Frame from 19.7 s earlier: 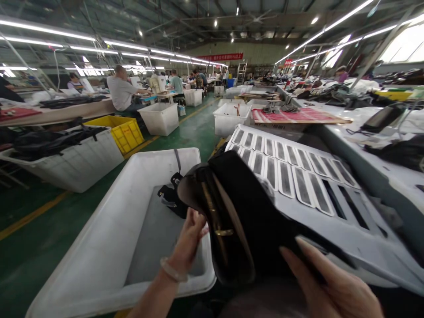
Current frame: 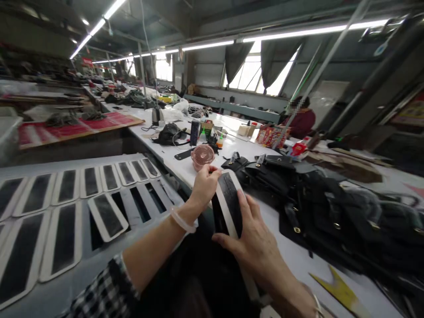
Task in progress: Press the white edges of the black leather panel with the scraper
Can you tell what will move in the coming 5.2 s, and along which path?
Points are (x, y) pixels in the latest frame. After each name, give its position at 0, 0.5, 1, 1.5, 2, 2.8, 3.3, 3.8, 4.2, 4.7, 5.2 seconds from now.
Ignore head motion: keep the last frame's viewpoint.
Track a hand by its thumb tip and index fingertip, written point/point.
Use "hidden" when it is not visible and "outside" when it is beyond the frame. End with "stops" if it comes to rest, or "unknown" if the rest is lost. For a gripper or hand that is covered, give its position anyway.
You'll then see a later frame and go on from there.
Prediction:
black leather panel with white edges: (233, 221) outside outside outside outside outside outside outside outside outside outside
left hand: (221, 170)/(219, 171) (344, 253)/(312, 212) (249, 297)/(255, 295) (252, 302)/(265, 304) (259, 305)/(267, 299) (258, 302)/(268, 295) (260, 303)/(273, 303) (258, 305)/(264, 296) (255, 303)/(266, 294) (255, 302)/(265, 294) (259, 309)/(263, 297)
right hand: (220, 227)/(237, 188) (409, 314)/outside outside outside outside outside outside outside outside outside/(278, 315) outside

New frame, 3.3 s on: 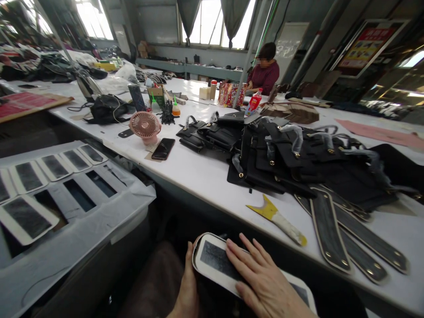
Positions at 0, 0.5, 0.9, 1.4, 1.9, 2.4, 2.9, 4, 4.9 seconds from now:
black leather panel with white edges: (250, 275) (243, 269) (236, 267) (236, 271) (245, 277) (251, 279) (258, 287) (251, 277) (249, 280)
black bag body with white rim: (235, 298) (230, 289) (224, 288) (222, 292) (229, 295) (234, 296) (246, 311) (246, 286) (241, 300)
left hand: (194, 243)/(211, 238) (193, 245)/(205, 236) (190, 244)/(203, 234) (189, 244)/(204, 234) (192, 247)/(202, 237) (199, 245)/(205, 236) (202, 243)/(205, 230) outside outside
right hand: (238, 285)/(225, 251) (234, 275)/(221, 253) (223, 262)/(208, 247) (214, 267)/(201, 248) (215, 268)/(203, 252) (218, 265)/(206, 256) (214, 267)/(206, 253) (293, 285)/(276, 282) (315, 317)/(295, 300)

